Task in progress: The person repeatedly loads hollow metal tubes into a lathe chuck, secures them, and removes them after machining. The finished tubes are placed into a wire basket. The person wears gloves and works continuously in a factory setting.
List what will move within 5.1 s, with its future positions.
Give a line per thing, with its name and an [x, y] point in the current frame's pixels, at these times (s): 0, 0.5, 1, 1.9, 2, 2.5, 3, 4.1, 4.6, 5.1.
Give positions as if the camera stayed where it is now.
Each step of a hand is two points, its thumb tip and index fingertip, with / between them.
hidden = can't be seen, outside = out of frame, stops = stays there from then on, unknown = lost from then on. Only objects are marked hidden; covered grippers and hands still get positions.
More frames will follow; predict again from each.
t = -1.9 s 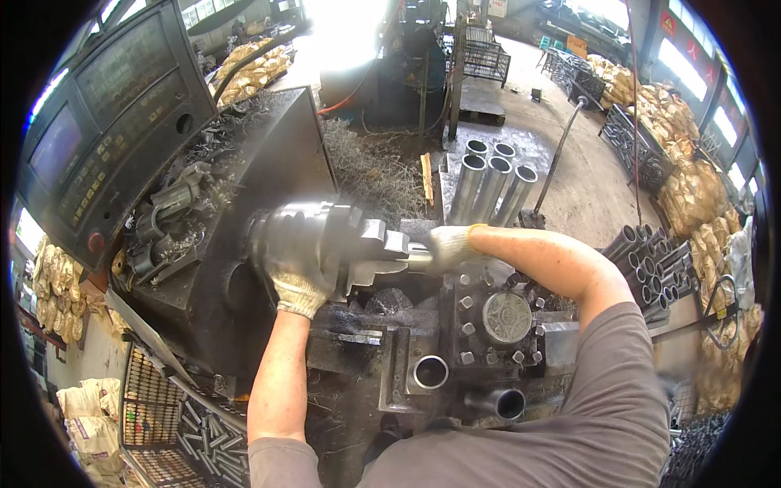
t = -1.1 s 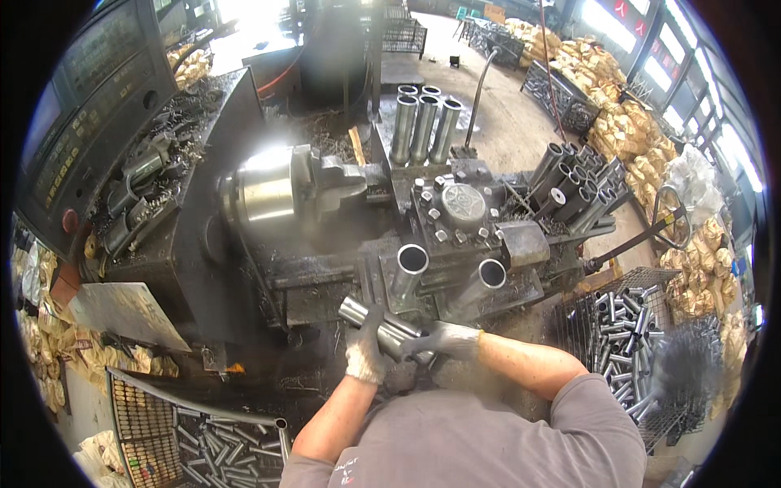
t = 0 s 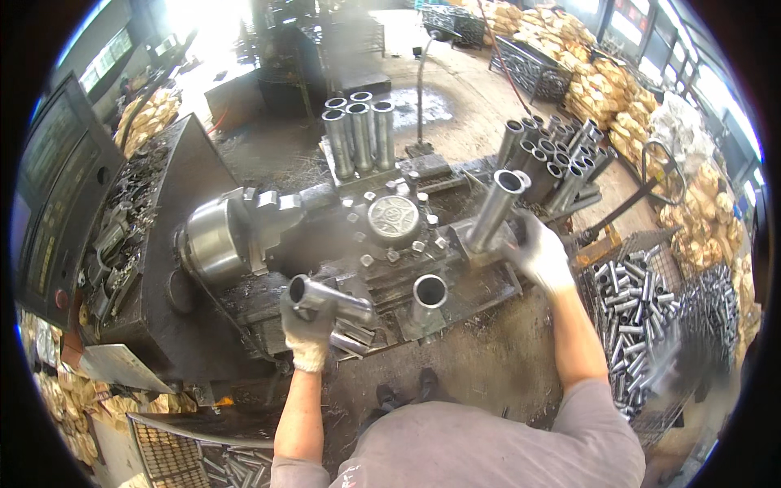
hollow steel tube: [493, 212] [493, 212] [493, 212] [493, 212] [493, 212] [493, 212] [493, 212] outside outside hidden
hollow steel tube: [331, 300] [267, 362] [276, 299] [323, 210] [321, 199] [313, 204] [313, 204] hidden hidden hidden
split metal sleeve half: [348, 343] [277, 367] [298, 327] hidden hidden hidden hidden hidden hidden hidden
split metal sleeve half: [355, 327] [351, 328] [320, 304] hidden hidden hidden hidden hidden hidden hidden
left hand: [331, 300]/[301, 280] [242, 342]/[275, 326] [291, 296]/[324, 280] [220, 432]/[235, 425] [216, 416]/[228, 421] [162, 402]/[142, 405] [86, 269]/[64, 257] outside [580, 479]/[570, 473] [613, 482]/[606, 480]
right hand: [501, 242]/[516, 219] [358, 340]/[359, 328] [301, 356]/[304, 306] [347, 225]/[353, 211] [340, 222]/[338, 209] [366, 190]/[355, 155] [541, 285]/[541, 263] outside outside unknown

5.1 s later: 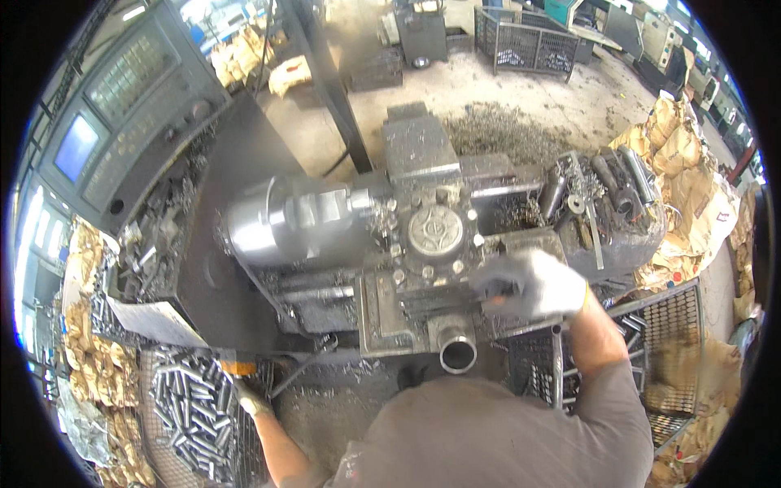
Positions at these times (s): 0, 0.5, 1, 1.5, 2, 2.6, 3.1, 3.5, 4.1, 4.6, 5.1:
hollow steel tube: [455, 348] [455, 348] [455, 348] [455, 348] [455, 348] [455, 348] [455, 348] [455, 335] [320, 355] [285, 282] [364, 196]
hollow steel tube: [360, 201] [360, 201] [360, 201] [354, 194] [451, 125] [339, 340] [520, 396] hidden hidden hidden hidden
split metal sleeve half: hidden hidden hidden hidden [459, 136] [369, 336] [339, 345] [368, 353] [323, 353] [328, 295] hidden
split metal sleeve half: hidden hidden hidden hidden [472, 127] [380, 324] [386, 333] [386, 333] [385, 318] [333, 261] hidden
left hand: [231, 377]/[241, 372] [376, 289]/[371, 271] [307, 311]/[286, 289] [290, 229]/[259, 200] [295, 226]/[263, 201] [359, 317]/[368, 307] [322, 318]/[344, 318] [347, 326]/[372, 324] [315, 318]/[341, 318] [367, 306]/[375, 302] [292, 366]/[296, 365]
right hand: [491, 306]/[478, 282] [389, 228]/[389, 222] [449, 145]/[445, 134] [379, 215]/[393, 208] [456, 155]/[467, 136] [379, 368]/[399, 321] [519, 422]/[526, 419] [477, 344]/[499, 309] [386, 332]/[391, 314] [340, 310]/[330, 247] [393, 216]/[393, 199]

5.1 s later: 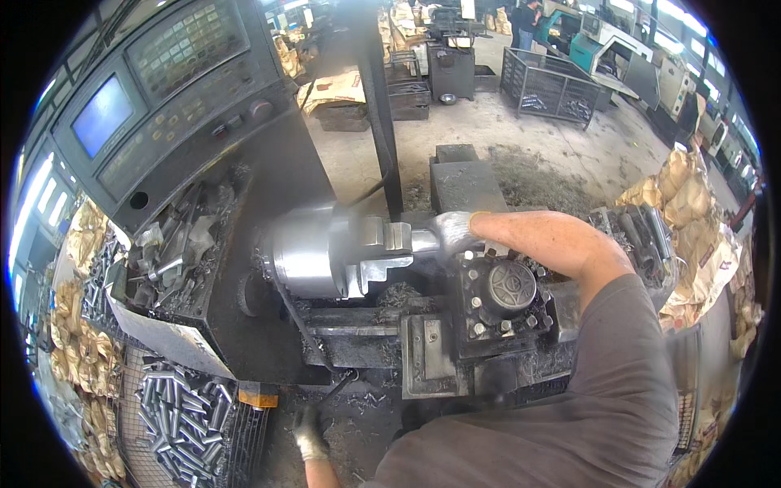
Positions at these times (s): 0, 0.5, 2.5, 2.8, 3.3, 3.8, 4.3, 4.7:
left hand: [309, 404]/[311, 403] [245, 406]/[259, 406] outside outside outside outside outside unknown
right hand: [441, 262]/[439, 243] [422, 262]/[415, 238] outside outside unknown

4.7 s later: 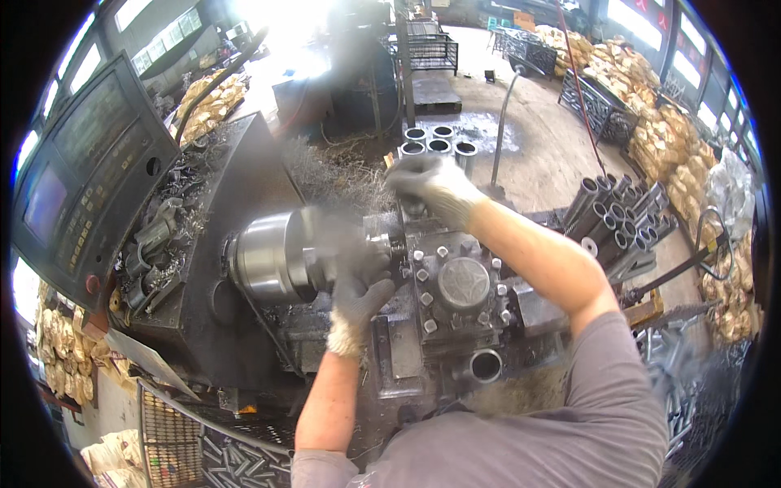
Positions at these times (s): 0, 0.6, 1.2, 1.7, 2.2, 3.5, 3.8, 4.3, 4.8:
hollow steel tube: [390, 245] [390, 245] [390, 244] [404, 211] [387, 382] [483, 368] stops
hollow steel tube: [478, 370] [478, 370] [478, 370] [478, 370] [478, 370] [344, 403] [342, 389] [344, 321] [389, 246]
split metal sleeve half: hidden hidden hidden [419, 219] [386, 385] [332, 405] [333, 393] [367, 340] hidden
split metal sleeve half: hidden hidden hidden [421, 199] [404, 377] [405, 365] [393, 356] [371, 306] hidden
left hand: [389, 282]/[365, 241] [294, 307]/[264, 271] [301, 268]/[270, 234] [307, 267]/[267, 234] [386, 361]/[389, 355] [297, 381]/[342, 373] [302, 367]/[343, 358] [327, 345]/[337, 324] [307, 400]/[312, 393]
right hand: [391, 184]/[389, 180] [448, 256]/[449, 247] [405, 253]/[406, 253] [440, 234]/[447, 201] [400, 412]/[406, 402] [411, 402]/[419, 386] [392, 371]/[399, 357] [388, 343]/[361, 280] [408, 269]/[409, 249]

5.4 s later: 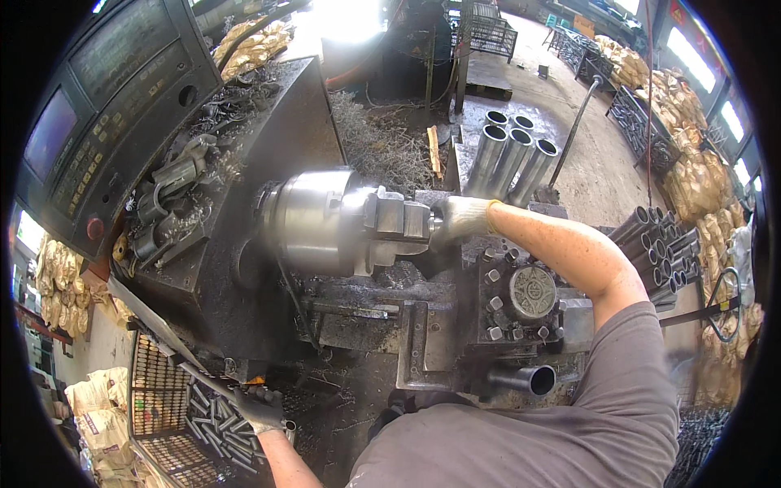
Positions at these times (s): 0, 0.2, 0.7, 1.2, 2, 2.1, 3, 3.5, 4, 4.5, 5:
hollow steel tube: [522, 379] [522, 379] [522, 379] [522, 379] [431, 443] [376, 471] outside hidden hidden hidden hidden
left hand: [234, 386]/[251, 392] [234, 380]/[248, 388] [172, 364]/[154, 353] [133, 210]/[101, 192] outside outside outside outside unknown
right hand: [432, 247]/[441, 235] [434, 246]/[437, 229] [582, 283]/[584, 267] [570, 376]/[576, 360] [426, 435]/[429, 425] [384, 470]/[387, 458] outside unknown

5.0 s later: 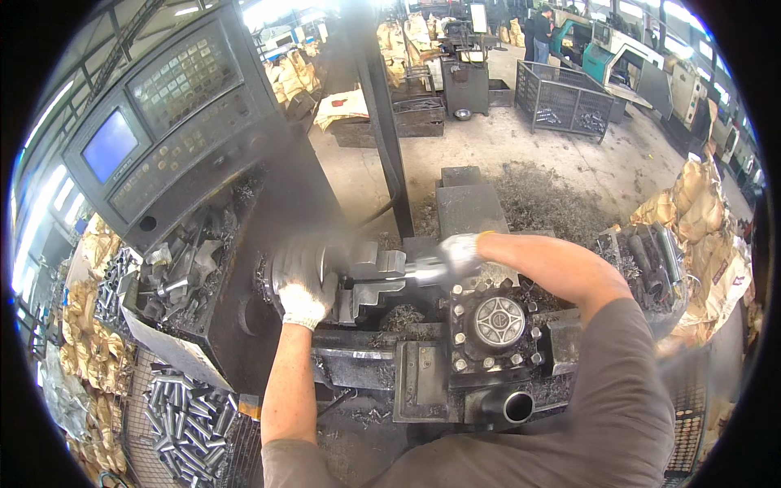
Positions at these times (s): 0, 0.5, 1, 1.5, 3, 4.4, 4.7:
hollow steel tube: [425, 270] [553, 312] [400, 407] [580, 456] hidden hidden hidden
hollow steel tube: [505, 407] [505, 407] [505, 407] [505, 407] [429, 269] [408, 278] [408, 278]
split metal sleeve half: [431, 277] [419, 341] [404, 406] [389, 411] [440, 273] hidden hidden
split metal sleeve half: [431, 262] [427, 331] [420, 403] [419, 397] [435, 260] hidden hidden
left hand: [326, 278]/[316, 239] [324, 284]/[301, 247] [412, 384]/[414, 379] [371, 381]/[401, 388] [320, 413]/[324, 404] [239, 322]/[222, 299] [243, 193]/[215, 155]
right hand: [449, 291]/[453, 272] [503, 292]/[543, 225] [407, 436]/[412, 431] [579, 486]/[589, 473] [467, 270]/[455, 244] [455, 420]/[452, 402] [466, 433]/[464, 418]

